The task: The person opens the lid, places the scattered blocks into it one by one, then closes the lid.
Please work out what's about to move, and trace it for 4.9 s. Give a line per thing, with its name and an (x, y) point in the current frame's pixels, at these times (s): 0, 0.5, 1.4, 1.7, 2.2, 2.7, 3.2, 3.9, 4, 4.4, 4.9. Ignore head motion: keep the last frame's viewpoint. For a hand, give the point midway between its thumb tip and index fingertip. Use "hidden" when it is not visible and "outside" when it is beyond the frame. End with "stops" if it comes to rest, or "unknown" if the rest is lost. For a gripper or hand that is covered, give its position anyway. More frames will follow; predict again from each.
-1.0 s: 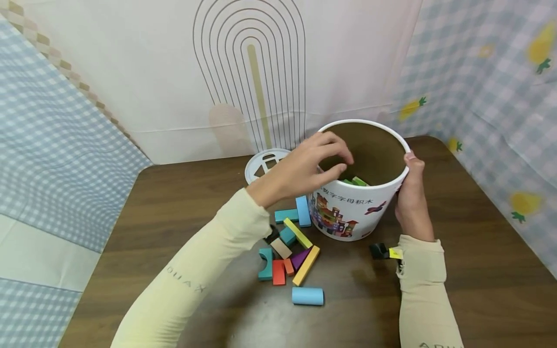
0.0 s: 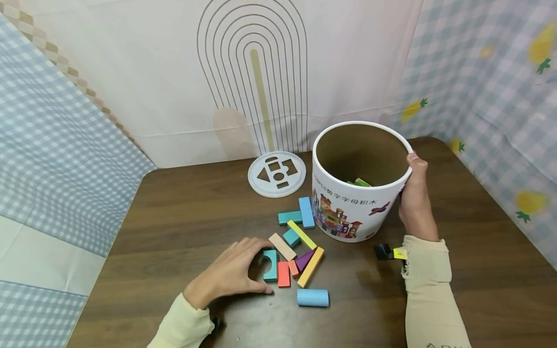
teal arch block: (272, 265) (272, 260) (326, 178) (354, 162) (364, 175) hidden hidden hidden hidden hidden hidden
left hand: (277, 264) (274, 262) (324, 178) (354, 161) (365, 176) unknown

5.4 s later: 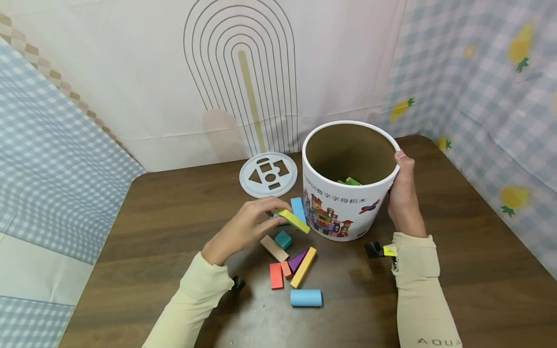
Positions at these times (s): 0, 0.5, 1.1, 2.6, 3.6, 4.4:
lime-yellow flat bar block: (294, 220) (305, 187) (337, 165) hidden hidden hidden
left hand: (290, 216) (297, 184) (337, 157) (323, 147) (302, 212) (300, 202)

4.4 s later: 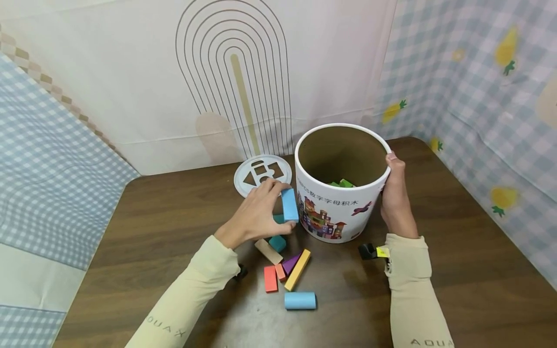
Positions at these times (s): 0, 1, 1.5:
light blue rectangular block: (290, 205) (341, 169) hidden
left hand: (294, 204) (343, 173) unknown

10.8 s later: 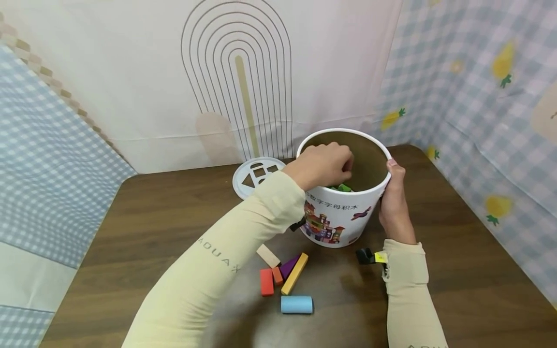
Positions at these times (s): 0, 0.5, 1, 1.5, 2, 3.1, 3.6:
natural wood rectangular block: (268, 256) (268, 256) (268, 256) (270, 256) (274, 235) (338, 175) hidden
left hand: (350, 174) (335, 169) (282, 224) (269, 251) (272, 232) (342, 173) unknown

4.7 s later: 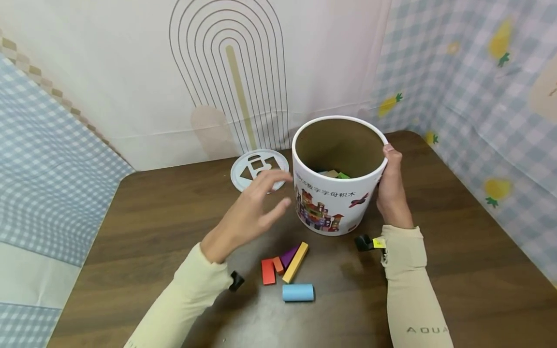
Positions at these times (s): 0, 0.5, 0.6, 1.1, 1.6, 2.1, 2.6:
red rectangular block: (268, 272) (268, 272) (268, 271) (266, 258) (283, 197) (331, 148) hidden
left hand: (293, 191) (274, 268) (274, 271) (271, 258) (286, 197) (335, 150) unknown

